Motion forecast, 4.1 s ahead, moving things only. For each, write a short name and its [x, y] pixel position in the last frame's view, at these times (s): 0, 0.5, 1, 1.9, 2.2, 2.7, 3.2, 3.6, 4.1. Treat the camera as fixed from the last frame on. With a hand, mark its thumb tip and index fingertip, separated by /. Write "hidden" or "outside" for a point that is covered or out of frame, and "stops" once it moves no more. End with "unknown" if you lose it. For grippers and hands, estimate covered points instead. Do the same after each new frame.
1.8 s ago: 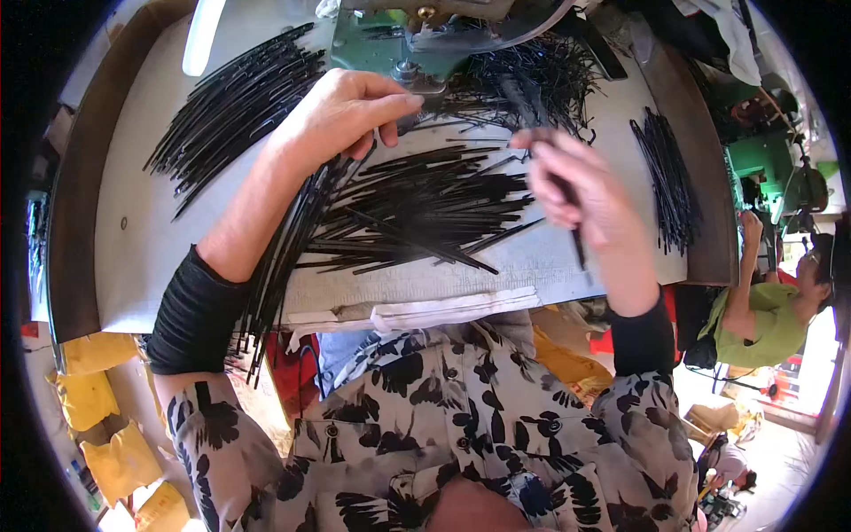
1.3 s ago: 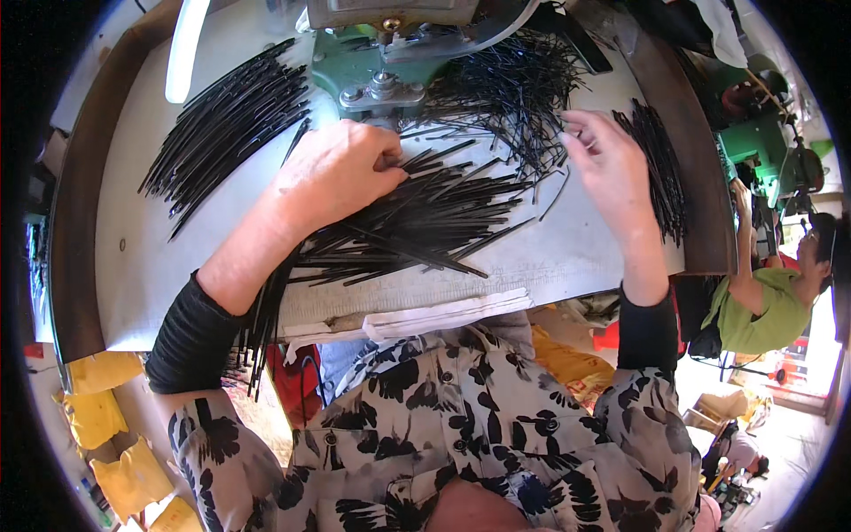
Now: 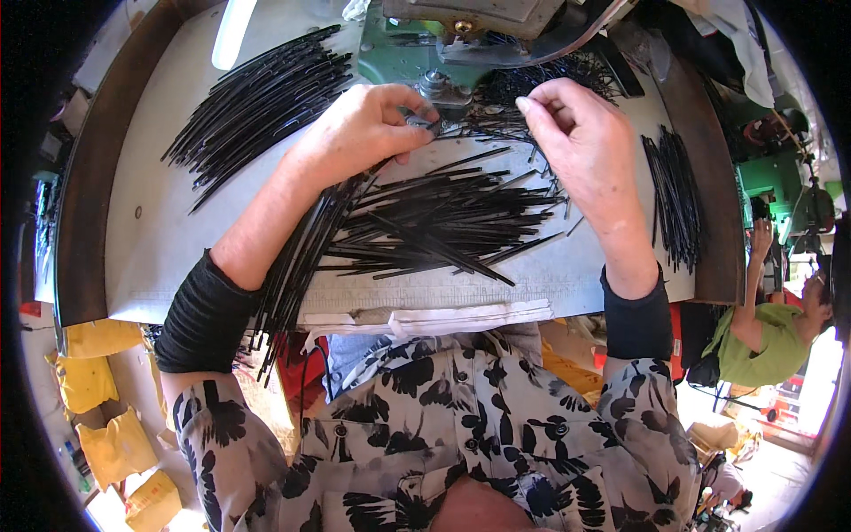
short black metal strut: [406, 137] [428, 129] [410, 132] [402, 106] [397, 102] [400, 99] [501, 112] [496, 130] [496, 135]
thin black hooked wire: hidden [490, 113] [463, 121] [459, 103] [454, 92] [454, 94] hidden hidden hidden
left hand: [431, 139]/[425, 133] [433, 134]/[438, 135] [427, 123]/[420, 140] [411, 99]/[406, 119] [409, 89]/[407, 107] [407, 85]/[408, 105] [463, 122]/[462, 141] [336, 107]/[332, 95] [320, 117]/[312, 104]
right hand: [527, 104]/[537, 104] [487, 120]/[491, 113] [465, 137]/[464, 131] [460, 117]/[456, 117] [457, 110]/[454, 110] [458, 112]/[452, 112] [531, 82]/[515, 75] [533, 78]/[514, 73] [518, 81]/[496, 76]

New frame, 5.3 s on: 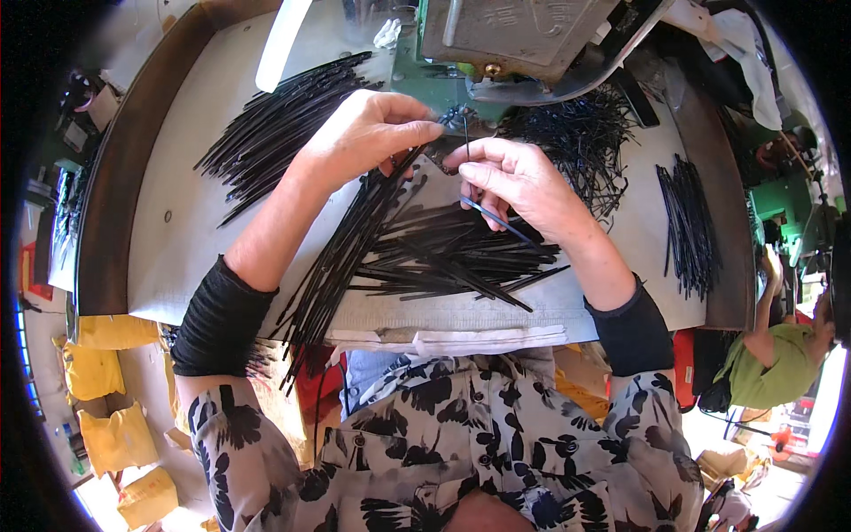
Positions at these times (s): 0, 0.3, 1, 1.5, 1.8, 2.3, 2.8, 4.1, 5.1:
short black metal strut: [499, 221] [505, 216] [514, 214] [467, 200] [472, 162] [473, 153] hidden hidden hidden
long black umbrella rib: [388, 173] [386, 170] [375, 175] [380, 179] [415, 186] [423, 173] [473, 103] [484, 105] [499, 170]
left hand: [436, 132]/[424, 127] [444, 126]/[434, 123] [445, 119]/[433, 139] [454, 134]/[445, 129] [451, 164]/[449, 144] [452, 160]/[451, 150] [429, 102]/[430, 105] [432, 104]/[431, 108] [427, 206]/[400, 190]
right hand: [465, 171]/[451, 170] [471, 159]/[456, 160] [474, 158]/[457, 159] [454, 200]/[443, 206] [468, 175]/[466, 169] [503, 136]/[475, 132] [543, 112]/[526, 109] [557, 105]/[539, 94] [499, 174]/[498, 154]

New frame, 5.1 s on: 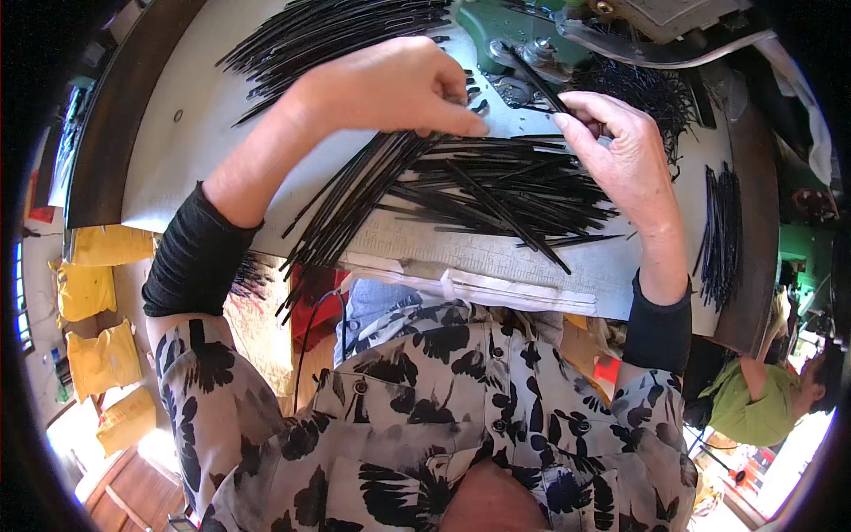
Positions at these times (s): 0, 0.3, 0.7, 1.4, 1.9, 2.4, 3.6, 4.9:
long black umbrella rib: [565, 116] [556, 122] [558, 130] [549, 133] [546, 140] [546, 145] [542, 157] [561, 151]
slender black rib with end joint: hidden hidden [388, 171] [391, 164] [385, 136] [393, 134] [426, 101] [451, 98]
left hand: [481, 133]/[449, 112] [452, 113]/[442, 97] [457, 93]/[450, 81] [458, 112]/[450, 91] [457, 98]/[447, 82] [461, 100]/[456, 80] [518, 46]/[520, 47] [533, 38]/[531, 37]
right hand: [566, 120]/[566, 100] [553, 130]/[551, 105] [550, 131]/[545, 112] [541, 132]/[531, 119] [538, 136]/[522, 116] [538, 138]/[523, 118] [539, 134]/[520, 98] [557, 113]/[531, 81]

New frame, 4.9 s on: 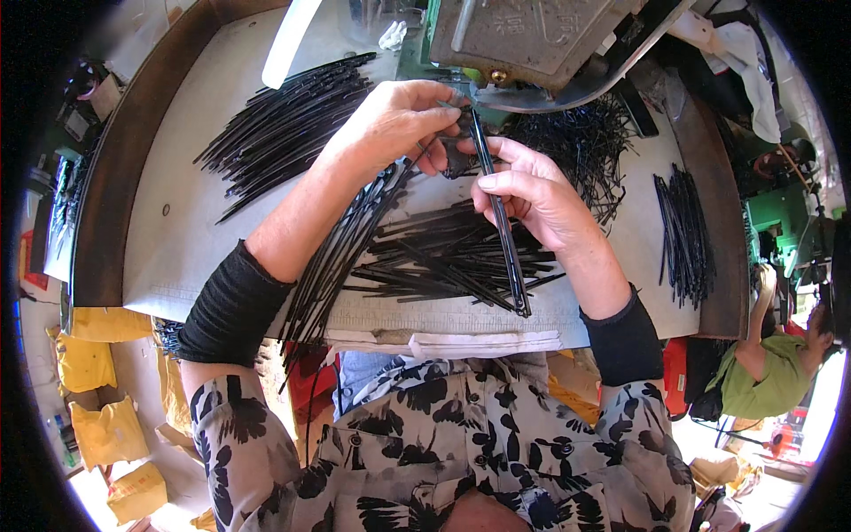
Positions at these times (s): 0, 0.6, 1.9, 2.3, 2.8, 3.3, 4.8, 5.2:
long black umbrella rib: [499, 209] [493, 208] [495, 220] [496, 220] [496, 216] [496, 216] [682, 233] hidden
slender black rib with end joint: [399, 180] [397, 179] [424, 202] [425, 203] [420, 200] [423, 203] hidden hidden
left hand: [458, 110]/[460, 106] [460, 112]/[460, 112] [464, 116]/[458, 133] [466, 117]/[458, 133] [459, 114]/[453, 137] [455, 116]/[446, 139] [462, 138]/[456, 151] [468, 146]/[454, 160]
right hand: [487, 177]/[465, 149] [483, 180]/[462, 155] [479, 146]/[470, 146] [480, 147]/[467, 147] [477, 140]/[465, 150] [478, 139]/[466, 153] [669, 227]/[674, 202] [599, 143]/[595, 141]

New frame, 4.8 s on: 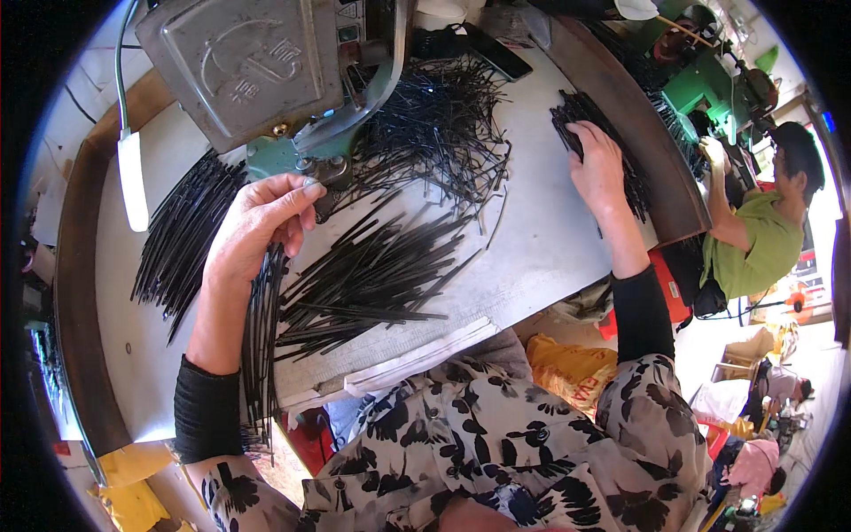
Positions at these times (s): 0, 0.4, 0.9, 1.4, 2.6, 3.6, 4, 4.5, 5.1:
thin black hooked wire: hidden hidden hidden [467, 102] [433, 187] [343, 197] [343, 196] [325, 189] [327, 184]
short black metal strut: hidden hidden hidden hidden [354, 220] [301, 206] [305, 206] [299, 220] [294, 209]
left hand: [311, 184]/[316, 196] [316, 190]/[314, 207] [324, 190]/[324, 205] [362, 218]/[354, 208] [342, 237]/[335, 225] [298, 220]/[312, 208] [301, 219]/[314, 213] [302, 201]/[311, 201] [299, 197]/[308, 198]
right hand: [578, 154]/[572, 127] [458, 111]/[458, 110] [459, 102]/[459, 106] [490, 73]/[484, 72] [443, 194]/[444, 187] [352, 198]/[358, 196] [352, 199]/[356, 197] [339, 201]/[341, 202] [338, 194]/[341, 196]

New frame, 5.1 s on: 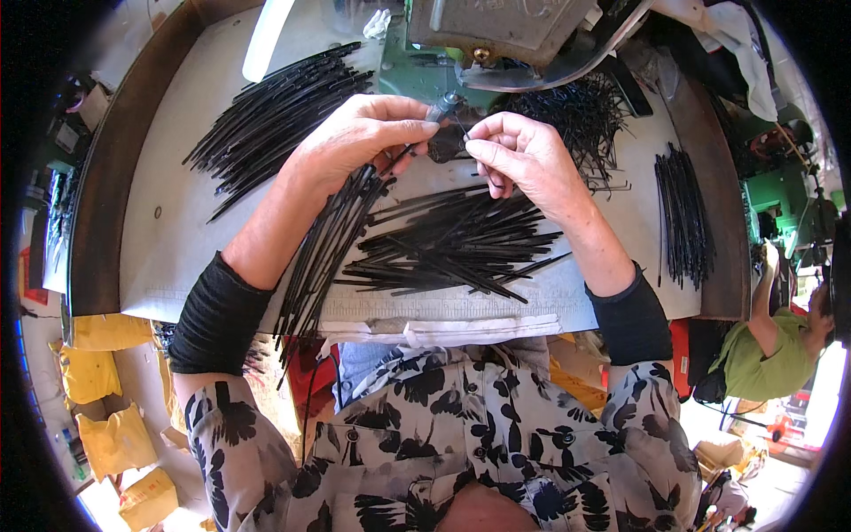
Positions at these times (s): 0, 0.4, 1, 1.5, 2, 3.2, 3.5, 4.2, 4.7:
thin black hooked wire: [464, 130] [463, 111] [464, 113] [502, 142] hidden [462, 128] [464, 129] [464, 131] hidden
short black metal strut: [419, 138] [419, 120] [409, 125] [467, 155] [497, 162] [489, 205] [492, 204] [494, 203] [463, 201]
left hand: [433, 129]/[435, 134] [433, 103]/[438, 111] [435, 103]/[439, 113] [466, 147]/[464, 154] [342, 132]/[337, 122] [424, 115]/[414, 97] [428, 116]/[418, 97] [435, 112]/[425, 110] [433, 112]/[426, 118]
right hand: [473, 144]/[471, 148] [473, 125]/[472, 130] [487, 122]/[478, 118] [526, 108]/[509, 105] [529, 103]/[511, 102] [463, 148]/[447, 143] [465, 146]/[448, 138] [468, 147]/[448, 143] [446, 190]/[426, 193]

